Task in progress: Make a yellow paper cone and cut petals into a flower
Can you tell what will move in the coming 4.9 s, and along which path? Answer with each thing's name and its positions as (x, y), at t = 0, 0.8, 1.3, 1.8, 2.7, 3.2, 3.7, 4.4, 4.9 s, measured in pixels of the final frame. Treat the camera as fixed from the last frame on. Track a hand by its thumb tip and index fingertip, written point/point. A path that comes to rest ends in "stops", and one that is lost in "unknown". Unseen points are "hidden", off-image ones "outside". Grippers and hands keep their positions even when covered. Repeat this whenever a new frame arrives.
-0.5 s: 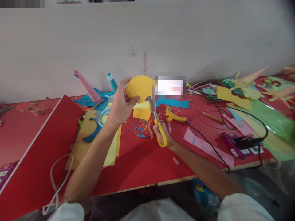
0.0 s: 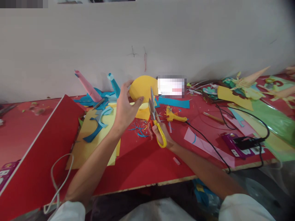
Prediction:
yellow paper flower cutout: (143, 88) (144, 90) (143, 90) (143, 91) (145, 93) (145, 94) (142, 96) (144, 98) (143, 100)

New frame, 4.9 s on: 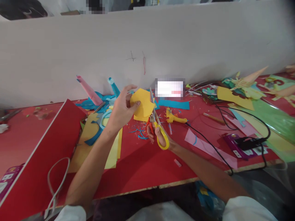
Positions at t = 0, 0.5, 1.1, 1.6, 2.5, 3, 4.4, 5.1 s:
yellow paper flower cutout: (143, 103) (144, 103) (147, 105) (147, 106) (150, 107) (147, 103) (143, 117) (147, 121)
scissors with yellow and red handles: hidden hidden (156, 121) (156, 122) (157, 123) (149, 127) (132, 145) (132, 145)
left hand: (142, 104)/(138, 88) (142, 101)/(140, 90) (143, 103)/(142, 92) (140, 102)/(140, 92) (143, 104)/(143, 94) (143, 98)/(144, 89) (146, 119)/(137, 122) (150, 124)/(144, 127)

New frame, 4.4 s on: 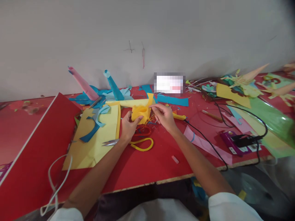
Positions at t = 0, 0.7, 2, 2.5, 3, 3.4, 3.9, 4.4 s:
yellow paper flower cutout: (141, 114) (145, 118) (154, 119) (154, 119) (154, 117) (150, 116) (147, 116) (141, 114)
left hand: (144, 116)/(135, 119) (148, 121)/(141, 124) (140, 119)/(141, 112) (141, 124)/(143, 112) (141, 117)/(144, 110) (139, 113)/(138, 114) (133, 111)/(132, 114) (128, 111)/(123, 112)
right hand: (153, 107)/(150, 110) (153, 119)/(145, 114) (165, 105)/(169, 104) (162, 106)/(164, 104) (163, 105)/(165, 105) (162, 106)/(164, 106) (162, 107)/(163, 106) (152, 115)/(151, 111)

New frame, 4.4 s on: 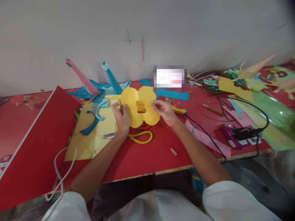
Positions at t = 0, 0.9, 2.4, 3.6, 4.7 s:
yellow paper flower cutout: (140, 107) (145, 108) (146, 107) (146, 111) (145, 109)
left hand: (127, 104)/(122, 105) (139, 108)/(136, 100) (137, 108)/(125, 93) (131, 105)/(132, 100) (144, 113)/(143, 104)
right hand: (151, 108)/(150, 104) (152, 109)/(149, 104) (154, 110)/(152, 95) (154, 104)/(155, 102) (151, 106)/(152, 107)

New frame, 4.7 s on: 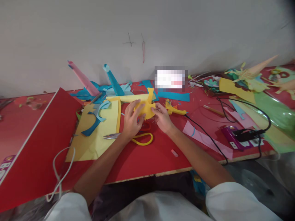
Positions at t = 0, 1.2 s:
yellow paper flower cutout: (145, 110) (134, 103)
left hand: (144, 114)/(144, 105) (134, 106)/(130, 106)
right hand: (151, 107)/(153, 108) (137, 136)/(140, 128)

